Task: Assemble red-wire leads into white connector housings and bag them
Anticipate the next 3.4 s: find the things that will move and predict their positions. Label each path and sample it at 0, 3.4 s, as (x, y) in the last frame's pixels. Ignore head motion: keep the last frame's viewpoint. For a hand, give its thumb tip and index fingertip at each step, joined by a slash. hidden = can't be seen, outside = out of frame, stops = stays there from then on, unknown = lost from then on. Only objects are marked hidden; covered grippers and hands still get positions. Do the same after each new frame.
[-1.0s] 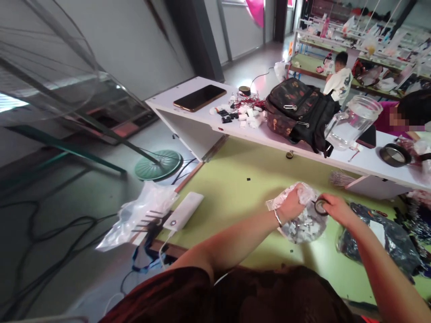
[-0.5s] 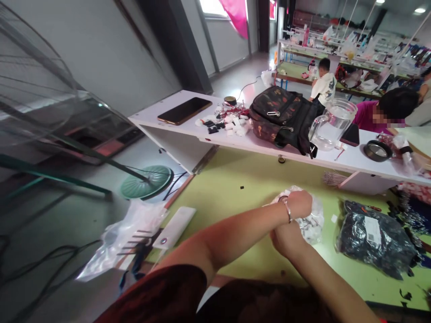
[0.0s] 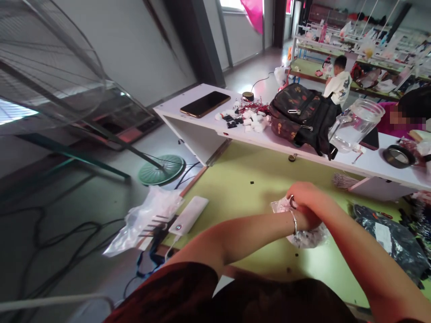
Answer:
small black tape roll: (293, 202) (319, 216)
right hand: (297, 199)/(288, 199) (314, 210)/(313, 216)

